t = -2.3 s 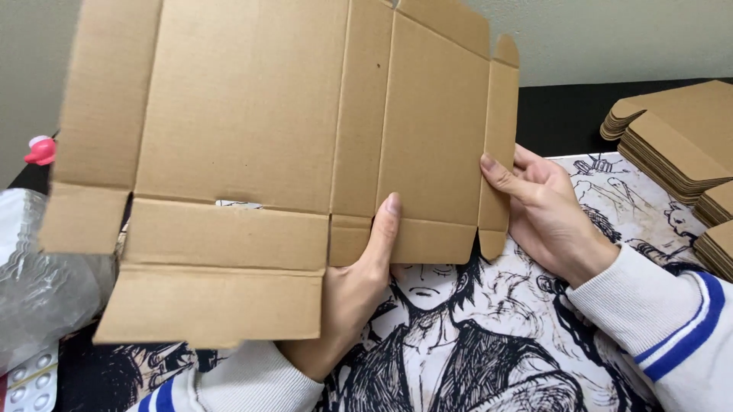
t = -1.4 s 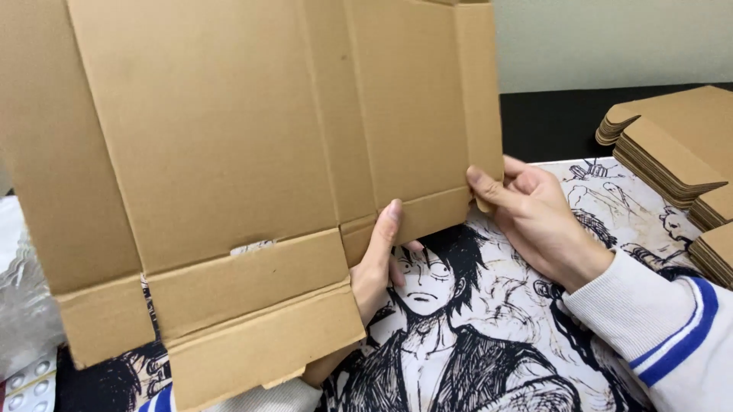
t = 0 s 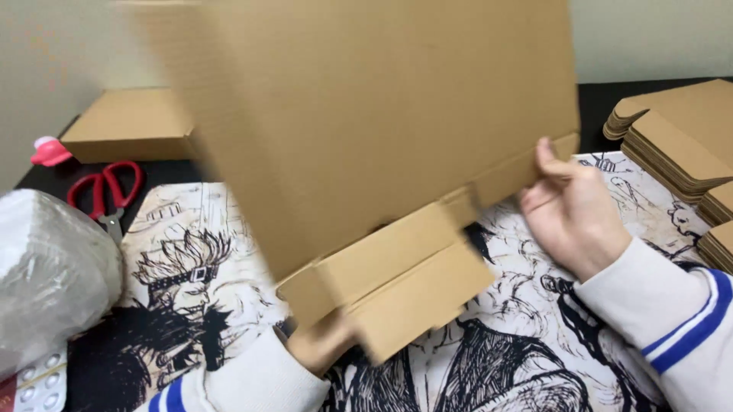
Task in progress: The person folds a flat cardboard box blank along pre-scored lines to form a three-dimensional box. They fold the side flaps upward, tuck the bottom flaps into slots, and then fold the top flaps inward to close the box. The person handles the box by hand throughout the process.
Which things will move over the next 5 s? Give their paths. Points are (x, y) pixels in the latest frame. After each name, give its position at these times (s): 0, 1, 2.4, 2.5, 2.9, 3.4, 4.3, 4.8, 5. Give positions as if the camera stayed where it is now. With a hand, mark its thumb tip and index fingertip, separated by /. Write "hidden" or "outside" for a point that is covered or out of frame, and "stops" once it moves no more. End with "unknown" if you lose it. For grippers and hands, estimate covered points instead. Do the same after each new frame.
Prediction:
flat brown cardboard box blank: (384, 97) (410, 104) (414, 106) (414, 102) (428, 93) (441, 100) (418, 72) (387, 78) (388, 83)
left hand: (379, 220)/(383, 306) (360, 194)/(342, 184) (364, 194)/(348, 182) (366, 193)/(351, 184) (375, 191)/(366, 186) (401, 207)/(381, 193) (412, 206)/(395, 184) (412, 202)/(390, 178) (412, 202)/(394, 183)
right hand: (535, 146)/(538, 128) (551, 122)/(546, 122) (502, 147)/(503, 166) (499, 152)/(497, 172) (493, 160)/(495, 165) (483, 184)/(480, 171) (467, 206)/(470, 198) (466, 197)/(461, 200) (467, 197)/(458, 198)

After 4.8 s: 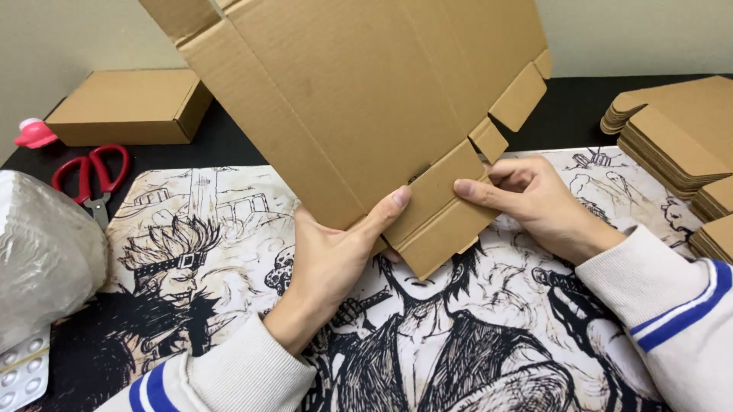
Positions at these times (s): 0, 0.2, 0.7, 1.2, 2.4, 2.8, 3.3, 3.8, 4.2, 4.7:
flat brown cardboard box blank: (384, 63) (384, 68) (384, 62) (386, 66) (405, 69) (410, 15) (413, 21) (409, 38) (408, 38) (363, 33)
left hand: (405, 190)/(384, 167) (406, 191)/(388, 172) (405, 193)/(381, 176) (405, 192)/(387, 169) (407, 199)/(402, 189) (434, 225)/(439, 266) (426, 214)/(434, 238) (422, 215)/(421, 220) (419, 211)/(419, 214) (403, 211)/(410, 194)
right hand: (461, 188)/(456, 192) (462, 188)/(454, 189) (463, 186)/(458, 190) (464, 187)/(454, 189) (469, 179)/(459, 178) (499, 147)/(485, 155) (471, 182)/(460, 161) (472, 178)/(461, 157) (473, 178)/(463, 156) (460, 197)/(453, 175)

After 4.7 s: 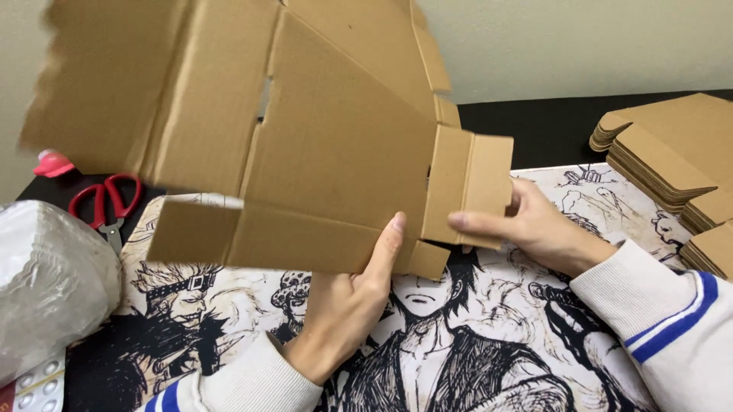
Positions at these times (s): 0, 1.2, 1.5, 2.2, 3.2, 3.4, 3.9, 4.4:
flat brown cardboard box blank: (361, 69) (420, 57) (404, 82) (418, 81) (392, 74) (392, 78) (415, 65) (406, 63)
left hand: (401, 231)/(408, 215) (410, 227)/(410, 221) (422, 236)/(418, 255) (412, 226)/(426, 265) (371, 215)/(372, 251) (370, 212)/(353, 213) (308, 184)/(357, 245) (296, 183)/(351, 240)
right hand: (457, 216)/(449, 195) (530, 139)/(519, 131) (530, 138)/(515, 131) (450, 213)/(440, 213) (500, 154)/(492, 150) (519, 142)/(500, 159) (532, 138)/(509, 133) (531, 136)/(503, 131)

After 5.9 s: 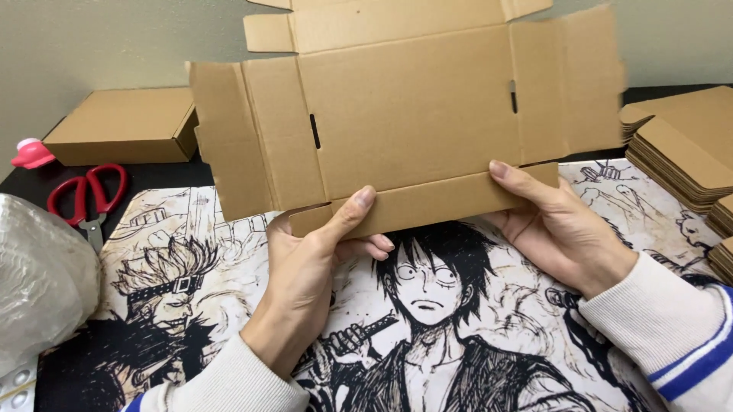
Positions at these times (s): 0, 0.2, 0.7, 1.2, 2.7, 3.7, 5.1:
flat brown cardboard box blank: (403, 40) (410, 35) (420, 46) (396, 49) (363, 45) (399, 38) (399, 44)
left hand: (371, 198)/(369, 199) (371, 196)/(372, 198) (403, 213)/(405, 217) (376, 203)/(380, 212) (336, 188)/(332, 211) (380, 204)/(384, 220) (329, 183)/(338, 214)
right hand: (496, 170)/(497, 160) (497, 174)/(480, 156) (474, 199)/(451, 196) (493, 176)/(495, 163) (527, 149)/(518, 155) (506, 172)/(509, 175) (479, 187)/(473, 180)

